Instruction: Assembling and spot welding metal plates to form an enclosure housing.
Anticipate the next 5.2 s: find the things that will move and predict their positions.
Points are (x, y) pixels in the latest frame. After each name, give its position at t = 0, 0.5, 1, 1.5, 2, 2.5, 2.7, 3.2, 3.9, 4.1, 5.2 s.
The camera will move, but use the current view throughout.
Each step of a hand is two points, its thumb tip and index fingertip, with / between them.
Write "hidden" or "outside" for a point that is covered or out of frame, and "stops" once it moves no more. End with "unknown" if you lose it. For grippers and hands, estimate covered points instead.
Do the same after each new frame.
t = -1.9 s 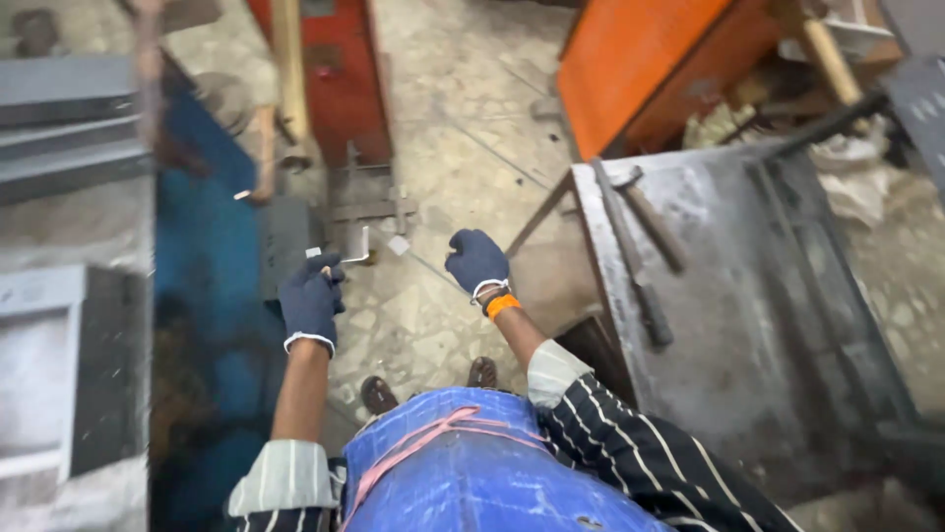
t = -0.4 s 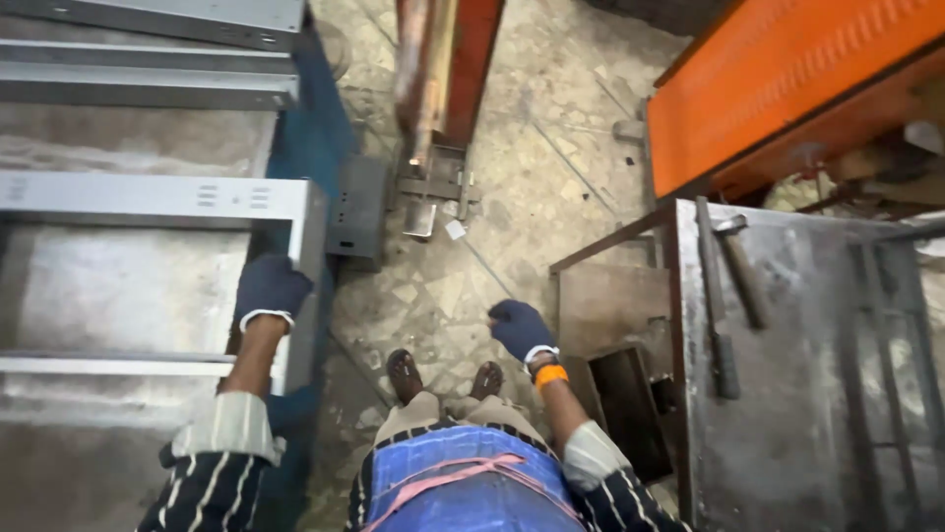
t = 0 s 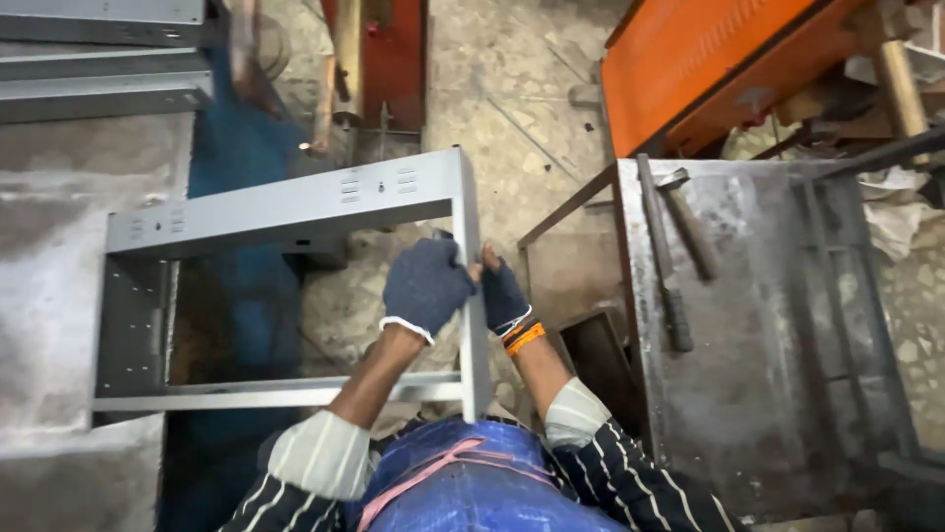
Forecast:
gray sheet-metal enclosure frame: (288, 288) (564, 304) (494, 294) (402, 266) (341, 249) (323, 248) (318, 239) (306, 237) (283, 236) (281, 239) (352, 277)
small flat metal strip: hidden hidden hidden hidden (296, 222) (302, 170) (304, 160) hidden hidden hidden hidden
left hand: (478, 273)/(454, 274) (500, 287)/(487, 285) (396, 284)/(418, 294) (394, 279)/(401, 268) (308, 243)/(289, 201) (298, 170)/(296, 158) (304, 165)/(302, 151) (315, 149)/(323, 125) (339, 195)/(330, 125) (356, 211)/(329, 121) (373, 179)/(334, 138)
right hand: (485, 248)/(461, 255) (515, 256)/(490, 236) (445, 238)/(419, 225) (400, 206)/(406, 183) (386, 262)/(394, 163) (394, 263)/(405, 163) (388, 263)/(401, 164) (386, 265)/(392, 167) (389, 266)/(395, 163) (387, 263)/(391, 163) (381, 252)/(385, 159)

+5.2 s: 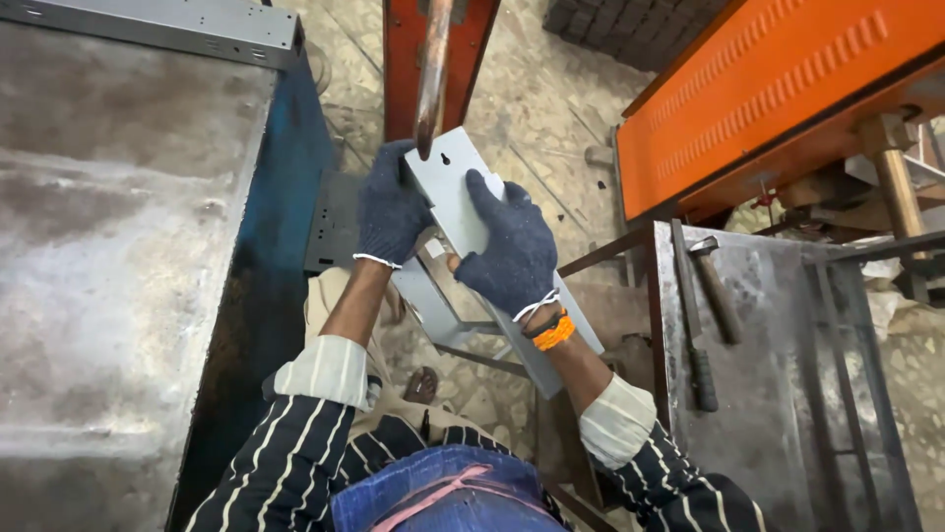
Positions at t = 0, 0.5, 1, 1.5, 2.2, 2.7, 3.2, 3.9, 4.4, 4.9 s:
gray sheet-metal enclosure frame: (475, 266) (472, 264) (474, 275) (478, 262) (473, 262) (467, 252) (476, 241) (509, 236) (489, 237) (490, 255)
left hand: (443, 192)/(416, 150) (433, 194)/(413, 150) (435, 202)/(421, 161) (439, 200)/(423, 151) (442, 197)/(423, 151) (446, 169)/(414, 133) (457, 196)/(400, 119) (466, 217)/(410, 171) (461, 218)/(411, 150) (463, 224)/(435, 158)
right hand: (451, 259)/(473, 172) (449, 262)/(475, 176) (450, 273)/(478, 187) (451, 260)/(480, 177) (452, 263)/(479, 179) (439, 247)/(465, 163) (462, 245)/(478, 165) (486, 245)/(471, 174) (484, 258)/(479, 173) (468, 261)/(505, 172)

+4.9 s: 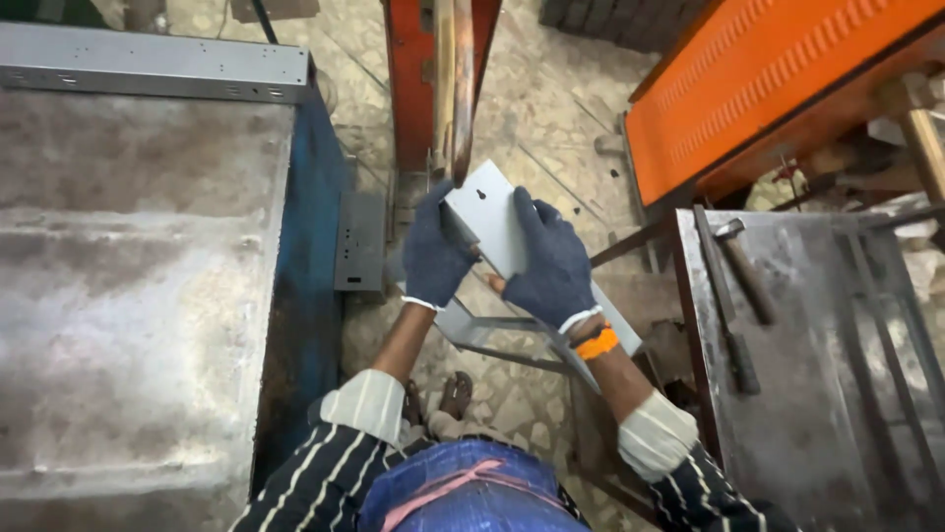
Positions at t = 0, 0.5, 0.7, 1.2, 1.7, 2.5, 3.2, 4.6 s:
gray sheet-metal enclosure frame: (509, 273) (523, 318) (523, 336) (528, 334) (554, 290) (412, 291) (443, 298) (376, 322)
small flat metal strip: hidden hidden hidden (445, 274) (416, 237) (512, 240) (270, 176) (350, 232)
left hand: (479, 244)/(445, 185) (476, 288)/(451, 220) (445, 280)/(455, 245) (439, 290)/(442, 262) (397, 242)/(403, 254) (494, 254)/(485, 240) (223, 190)/(240, 197) (319, 229)/(335, 245)
right hand: (489, 283)/(517, 192) (502, 323)/(549, 227) (501, 346)/(549, 252) (512, 353)/(551, 255) (627, 340)/(700, 214) (530, 316)/(543, 256) (495, 324)/(519, 300) (428, 311)/(460, 221)

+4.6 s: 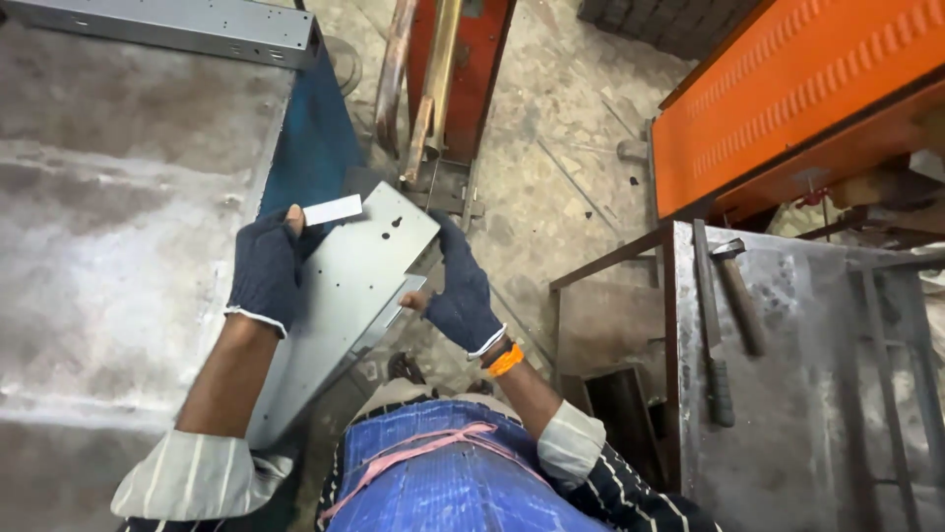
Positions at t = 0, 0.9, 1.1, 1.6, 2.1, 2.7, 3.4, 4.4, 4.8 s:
gray sheet-metal enclosure frame: (343, 303) (358, 243) (359, 252) (357, 270) (373, 258) (383, 267) (386, 269) (379, 264) (382, 272)
small flat metal strip: (331, 210) (346, 136) (343, 152) (385, 257) (506, 231) (475, 187) (469, 173) stops
left hand: (298, 203)/(315, 222) (314, 136)/(327, 154) (309, 157)/(320, 174) (358, 236)/(367, 236) (369, 203)/(358, 153) (373, 193)/(368, 160) (381, 190)/(377, 162) (387, 182)/(385, 152) (394, 190)/(390, 162)
right hand: (393, 299)/(440, 212) (397, 230)/(442, 138) (396, 244)/(443, 144) (377, 264)/(393, 244) (522, 240)/(524, 245) (492, 210)/(486, 185) (465, 166)/(454, 155) (470, 171)/(457, 149) (474, 171)/(463, 155)

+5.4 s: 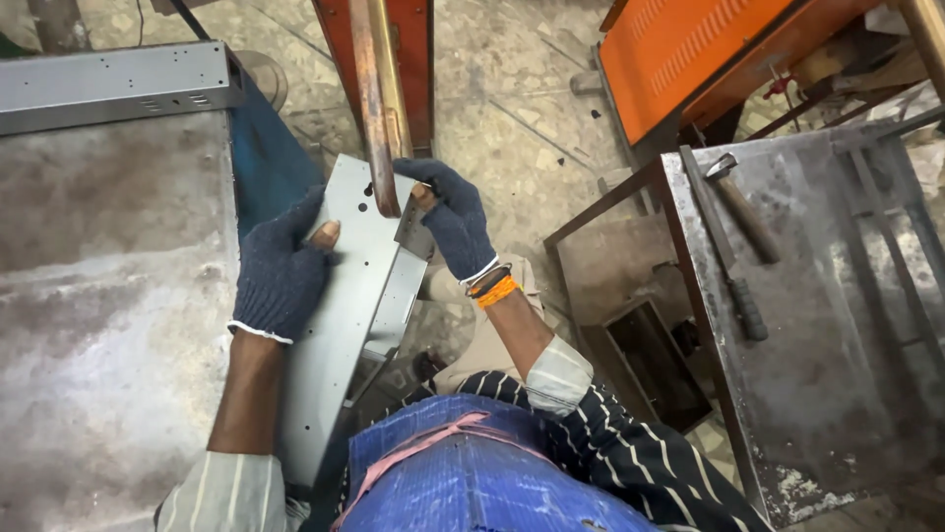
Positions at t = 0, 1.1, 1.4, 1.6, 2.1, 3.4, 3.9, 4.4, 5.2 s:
left hand: (336, 223)/(319, 191) (337, 228)/(322, 202) (338, 231)/(332, 202) (336, 232)/(325, 205) (330, 239)/(322, 210) (335, 240)/(321, 214) (338, 245)/(317, 219) (340, 239)/(324, 213) (336, 229)/(332, 199)
right hand: (414, 186)/(401, 169) (389, 234)/(405, 173) (385, 234)/(406, 172) (385, 233)/(403, 176) (405, 198)/(390, 181) (378, 247)/(402, 186) (380, 252)/(404, 188) (385, 245)/(409, 182) (394, 238)/(411, 179)

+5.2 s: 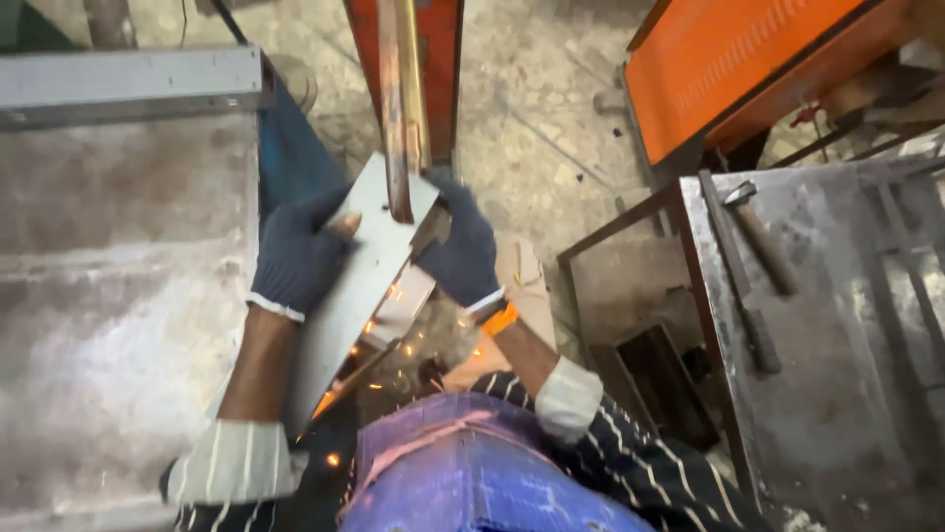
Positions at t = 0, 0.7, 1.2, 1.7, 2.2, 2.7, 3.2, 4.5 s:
gray sheet-metal enclosure frame: (354, 288) (284, 256) (286, 256) (309, 290) (382, 330) (502, 340) (576, 327) (732, 361)
small flat metal strip: hidden hidden hidden hidden (498, 267) (547, 238) (608, 222) (745, 189)
left hand: (353, 219)/(351, 190) (327, 169)/(307, 145) (335, 175)/(317, 181) (293, 169)/(322, 207) (376, 235)/(382, 244) (556, 258)/(542, 263) (621, 244)/(604, 255) (759, 213)/(726, 230)
right hand: (408, 233)/(430, 176) (383, 253)/(411, 181) (421, 261)/(406, 182) (434, 232)/(423, 201) (514, 277)/(515, 270) (606, 277)/(610, 248) (704, 314)/(696, 299) (754, 415)/(780, 427)

